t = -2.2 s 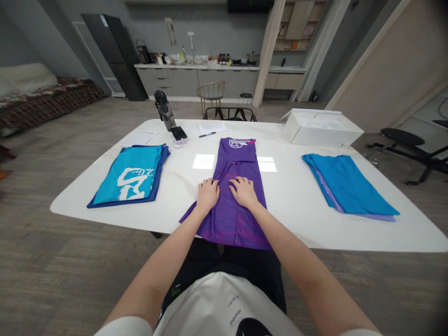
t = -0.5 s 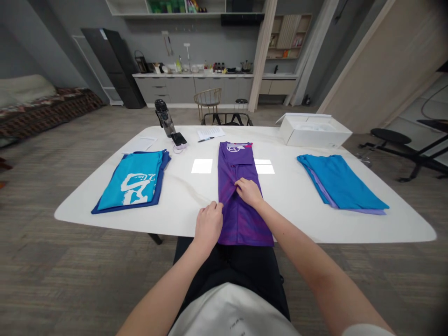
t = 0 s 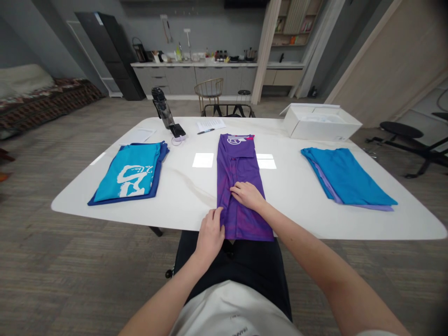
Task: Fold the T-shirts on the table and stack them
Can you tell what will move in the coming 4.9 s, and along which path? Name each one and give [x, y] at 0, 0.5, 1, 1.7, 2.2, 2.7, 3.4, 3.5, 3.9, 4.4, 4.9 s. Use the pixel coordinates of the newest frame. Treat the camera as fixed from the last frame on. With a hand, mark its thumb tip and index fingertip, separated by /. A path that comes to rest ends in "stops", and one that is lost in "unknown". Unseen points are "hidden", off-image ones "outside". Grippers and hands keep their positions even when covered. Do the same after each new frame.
purple T-shirt: [239, 179] [239, 180] [237, 181] [237, 182] [239, 182] [238, 180] [237, 168] [237, 168] [237, 164] [238, 155] [238, 156]
left hand: [219, 222]/[225, 208] [218, 227]/[223, 225] [223, 230]/[230, 226] [234, 240]/[236, 238] [206, 210]/[223, 213] [213, 219]/[217, 226] [226, 171]/[227, 172] [228, 171]/[227, 171] [225, 160]/[223, 162] [228, 135]/[227, 138] [225, 140]/[224, 138]
right hand: [232, 193]/[230, 191] [240, 196]/[236, 195] [237, 203]/[233, 200] [243, 225]/[236, 224] [256, 205]/[249, 207] [268, 220]/[266, 222] [255, 174]/[261, 177] [254, 172]/[260, 176] [255, 163]/[255, 165] [253, 142]/[251, 144] [252, 141]/[252, 144]

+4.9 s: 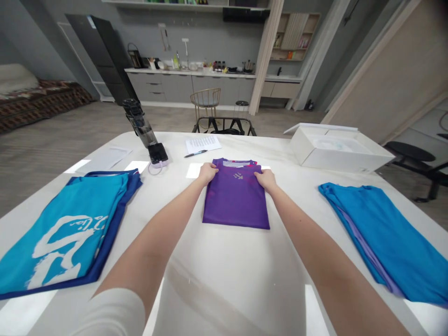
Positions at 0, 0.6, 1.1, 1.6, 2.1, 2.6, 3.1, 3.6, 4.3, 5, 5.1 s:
purple T-shirt: [236, 194] [235, 190] [235, 190] [235, 190] [235, 190] [235, 190] [235, 190] [235, 199] [236, 272] [237, 256] [236, 256]
left hand: [220, 170]/[218, 167] [235, 175]/[234, 168] [232, 171]/[231, 164] [230, 170]/[227, 163] [234, 186]/[229, 176] [236, 214]/[231, 196] [208, 226]/[213, 212] [196, 231]/[203, 230] [232, 258]/[234, 237] [215, 217]/[210, 204] [215, 216]/[210, 207]
right hand: [254, 172]/[255, 175] [239, 171]/[239, 165] [234, 171]/[233, 165] [237, 168]/[242, 162] [236, 186]/[239, 175] [240, 209]/[244, 195] [256, 225]/[257, 210] [267, 238]/[264, 238] [246, 243]/[245, 228] [253, 217]/[259, 203] [254, 219]/[256, 212]

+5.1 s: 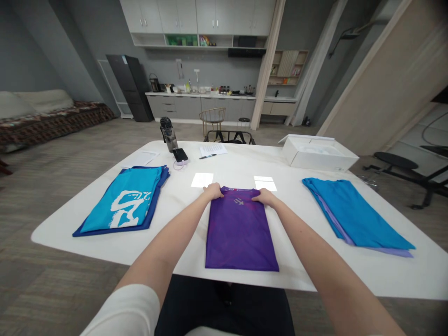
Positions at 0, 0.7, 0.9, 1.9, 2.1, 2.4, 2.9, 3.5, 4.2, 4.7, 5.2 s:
purple T-shirt: [239, 227] [322, 203] [429, 226] [406, 220] [361, 213] [349, 210] stops
turquoise T-shirt with white print: [125, 197] [125, 197] [125, 197] [125, 197] [125, 197] [125, 197] [125, 197] [125, 197] [122, 189] [202, 196] [216, 198]
left hand: [224, 196]/[221, 191] [295, 165]/[298, 163] [374, 174]/[376, 171] [362, 178]/[361, 178] [328, 180]/[320, 171] [334, 199]/[329, 191] [294, 195]/[294, 197] [163, 195]/[167, 193] [143, 189]/[146, 190] [225, 192]/[224, 186] [222, 196]/[224, 195]
right hand: [252, 198]/[254, 195] [381, 188]/[371, 186] outside [425, 179]/[415, 178] [362, 183]/[368, 178] [349, 193]/[351, 189] [310, 197]/[307, 196] [174, 198]/[174, 200] [166, 197]/[165, 189] [239, 195]/[234, 194] [257, 198]/[255, 198]

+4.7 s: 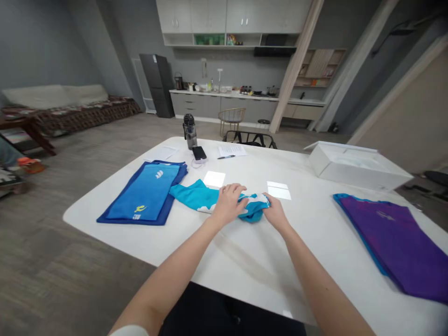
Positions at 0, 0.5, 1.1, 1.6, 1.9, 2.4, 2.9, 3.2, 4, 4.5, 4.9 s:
turquoise T-shirt with white print: [221, 200] [231, 205] [239, 204] [250, 207] [255, 203] [251, 205] [254, 203] [253, 203] [256, 215] [254, 239] [251, 227]
left hand: [247, 199]/[246, 192] [242, 203]/[243, 201] [233, 192]/[231, 185] [245, 200]/[245, 201] [248, 184]/[248, 186] [240, 195]/[244, 194] [230, 179]/[237, 174] [224, 197]/[226, 186] [238, 205]/[235, 199] [246, 204]/[248, 201] unknown
right hand: [261, 204]/[256, 202] [282, 211]/[279, 210] [297, 205]/[297, 202] [317, 211]/[319, 210] [312, 210]/[313, 206] [274, 214]/[278, 208] [292, 221]/[302, 204] [278, 213]/[276, 208] [250, 233]/[247, 229] [262, 198]/[258, 189] [285, 190]/[282, 192]

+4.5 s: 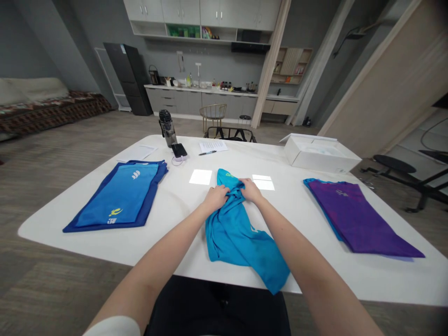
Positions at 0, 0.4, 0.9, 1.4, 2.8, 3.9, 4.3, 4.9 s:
turquoise T-shirt with white print: [238, 229] [235, 217] [235, 214] [237, 219] [235, 213] [238, 201] [239, 199] [238, 194]
right hand: [242, 189]/[238, 181] [262, 180]/[260, 182] [254, 186]/[257, 179] [240, 194]/[242, 193] [245, 180]/[248, 175] [246, 164]/[250, 160] [247, 172]/[249, 169] [247, 212]/[247, 212]

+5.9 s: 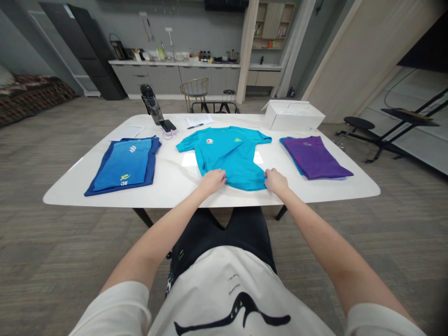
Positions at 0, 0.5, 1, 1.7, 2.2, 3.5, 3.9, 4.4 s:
turquoise T-shirt with white print: [228, 156] [229, 152] [227, 155] [228, 158] [227, 162] [227, 174] stops
left hand: [225, 177]/[224, 176] [236, 178]/[236, 177] [228, 185]/[225, 184] [204, 182]/[208, 183] [212, 183]/[208, 172] [202, 141]/[196, 139] [197, 135]/[191, 134] [204, 141]/[199, 138]
right hand: [268, 177]/[264, 175] [245, 185]/[243, 183] [253, 188]/[253, 185] [258, 185]/[263, 187] [248, 178]/[251, 176] [245, 140]/[247, 139] [257, 133]/[263, 134] [241, 134]/[247, 132]

